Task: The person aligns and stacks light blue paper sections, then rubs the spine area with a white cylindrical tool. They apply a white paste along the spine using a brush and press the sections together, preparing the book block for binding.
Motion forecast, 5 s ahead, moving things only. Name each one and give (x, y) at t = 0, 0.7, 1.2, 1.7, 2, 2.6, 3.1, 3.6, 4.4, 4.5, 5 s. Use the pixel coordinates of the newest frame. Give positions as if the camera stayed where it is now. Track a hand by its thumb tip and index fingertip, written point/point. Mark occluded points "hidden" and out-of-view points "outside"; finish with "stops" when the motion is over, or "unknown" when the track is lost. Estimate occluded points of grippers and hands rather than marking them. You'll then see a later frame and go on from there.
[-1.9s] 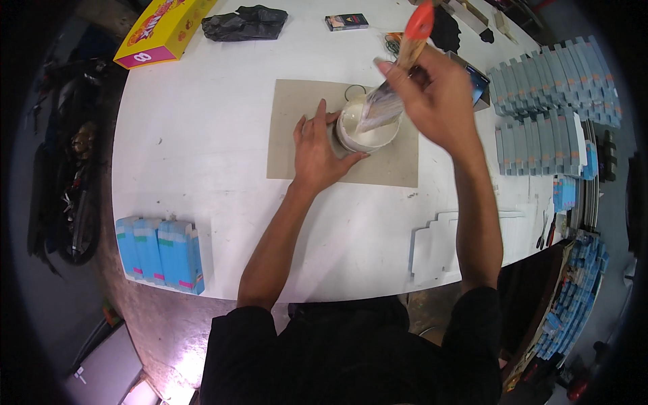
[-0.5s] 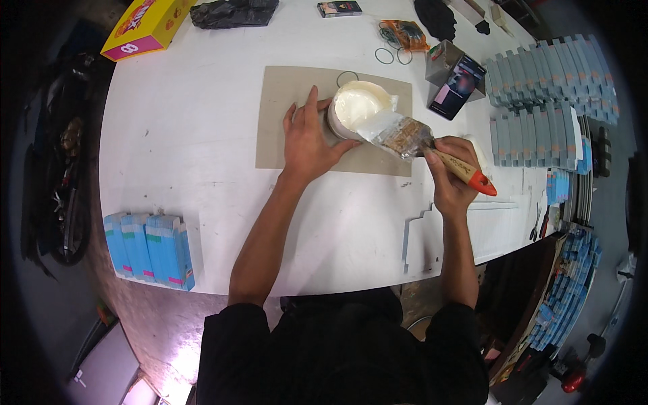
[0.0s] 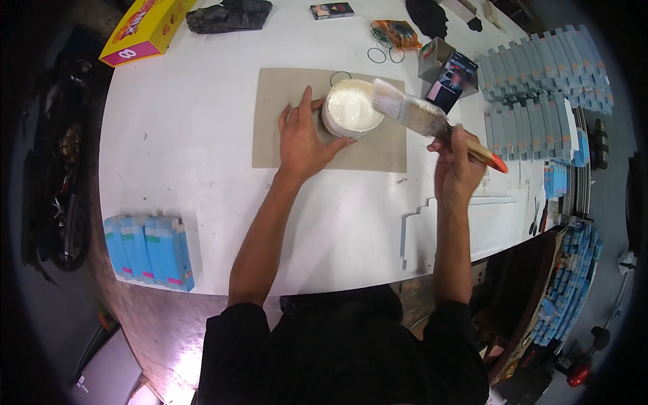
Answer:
wide paintbrush with red-tipped wooden handle: (439, 126) (433, 153) (431, 153) (386, 151) (399, 180) (435, 157) (416, 133) (446, 169) (510, 266) (513, 282) (490, 310)
right hand: (454, 132)/(450, 129) (451, 145)/(443, 151) (435, 173)/(447, 160) (391, 181)/(390, 171) (407, 205)/(410, 198) (449, 176)/(456, 164) (431, 135)/(430, 145) (464, 175)/(458, 185) (520, 281)/(515, 277) (522, 297)/(517, 293) (498, 323)/(494, 319)

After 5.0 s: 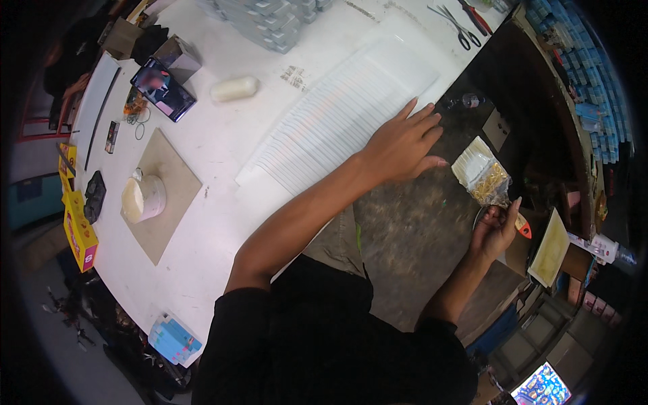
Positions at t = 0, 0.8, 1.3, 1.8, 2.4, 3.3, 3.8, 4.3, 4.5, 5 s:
wide paintbrush with red-tipped wooden handle: (493, 192) (497, 177) (355, 140) (351, 140) (354, 148) (374, 108) (400, 87) (438, 54) (448, 49) (410, 73)
left hand: (440, 165)/(437, 129) (440, 163)/(440, 128) (445, 158)/(440, 115) (441, 150)/(438, 118) (441, 152)/(441, 119) (443, 158)/(437, 121) (432, 176)/(434, 135) stops
right hand: (517, 204)/(509, 200) (520, 187)/(512, 177) (363, 138)/(368, 119) (362, 144)/(363, 129) (353, 161)/(351, 144) (384, 82)/(391, 79) (411, 72)/(416, 69) (441, 46)/(448, 46) (448, 41)/(451, 41) (418, 65)/(422, 58)

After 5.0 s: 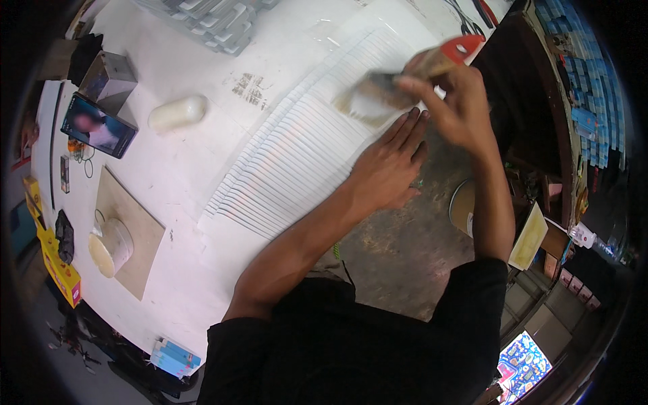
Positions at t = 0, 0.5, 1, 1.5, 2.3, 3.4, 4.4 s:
wide paintbrush with red-tipped wooden handle: (403, 83) (468, 41) (435, 51) (485, 41) (315, 214) (298, 202) (478, 49)
right hand: (416, 74)/(421, 64) (475, 36)/(479, 27) (441, 49)/(442, 40) (500, 42)/(503, 29) (311, 212)/(319, 191) (291, 200)/(294, 185) (474, 37)/(476, 34)

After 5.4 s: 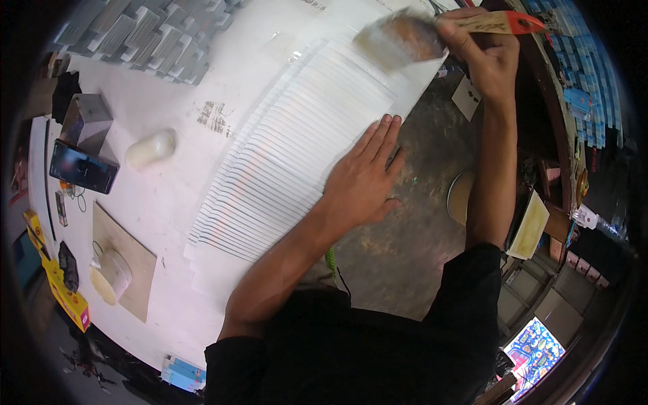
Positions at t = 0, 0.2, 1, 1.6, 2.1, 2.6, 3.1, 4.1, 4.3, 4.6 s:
wide paintbrush with red-tipped wooden handle: (446, 32) (439, 22) (379, 140) (337, 153) (274, 272) (263, 272) (251, 281) (301, 221) (304, 183) (318, 153)
left hand: (398, 202)/(401, 150) (398, 203)/(402, 153) (417, 183)/(408, 138) (418, 179)/(418, 134) (403, 176)/(401, 134) (395, 182)/(395, 145) (407, 182)/(406, 147) (420, 166)/(416, 129) (350, 142)/(387, 123) (401, 157)/(392, 131)
right hand: (441, 28)/(440, 21) (427, 17)/(433, 19) (362, 140)/(371, 128) (340, 151)/(355, 136) (270, 276)/(286, 276) (253, 273)/(265, 278) (241, 289)/(254, 292) (292, 217)/(303, 217) (308, 178)/(321, 181) (319, 140)/(339, 152)

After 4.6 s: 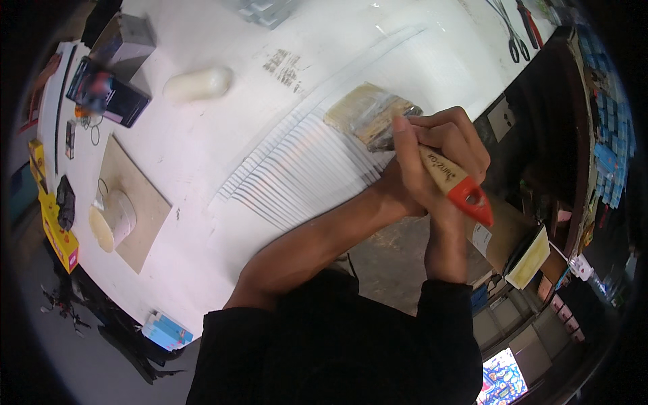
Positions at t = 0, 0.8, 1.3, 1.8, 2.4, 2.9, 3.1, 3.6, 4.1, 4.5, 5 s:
wide paintbrush with red-tipped wooden handle: (402, 137) (479, 96) (502, 85) (545, 111) (334, 138) (374, 154) (297, 176) (321, 211) (433, 117) (408, 174) (447, 100)
left hand: (450, 161)/(449, 134) (433, 205)/(447, 161) (435, 203)/(449, 158) (434, 202)/(451, 159) (452, 171)/(463, 138) (445, 167)/(457, 141) (452, 162)/(458, 141) (434, 148)/(436, 126) (431, 188)/(446, 160) (445, 193)/(449, 162) (430, 195)/(448, 155)
right hand: (405, 125)/(423, 143) (480, 74)/(488, 95) (500, 62)/(506, 80) (551, 123)/(557, 104) (335, 141)/(346, 120) (347, 161)/(351, 141) (313, 167)/(305, 154) (335, 206)/(329, 188) (419, 127)/(427, 99) (403, 166)/(392, 144) (448, 108)/(443, 92)

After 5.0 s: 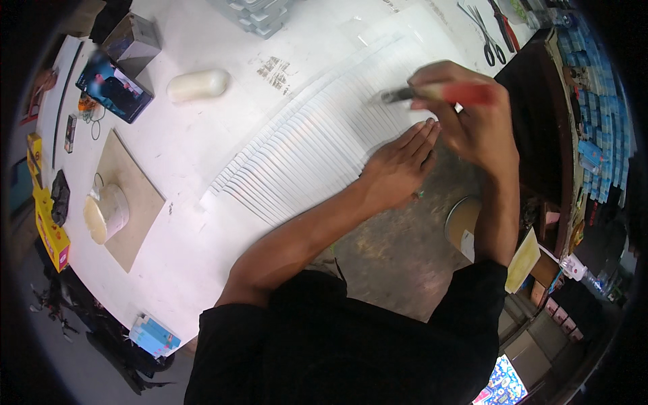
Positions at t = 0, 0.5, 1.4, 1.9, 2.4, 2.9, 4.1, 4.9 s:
wide paintbrush with red-tipped wooden handle: (417, 93) (424, 83) (409, 98) (416, 108) (470, 69) (466, 82) (462, 81) (479, 57)
right hand: (419, 101)/(413, 86) (425, 92)/(429, 76) (398, 100)/(401, 78) (421, 112)/(426, 104) (480, 69)/(477, 59) (462, 91)/(460, 76) (463, 92)/(457, 85) (484, 64)/(481, 54)

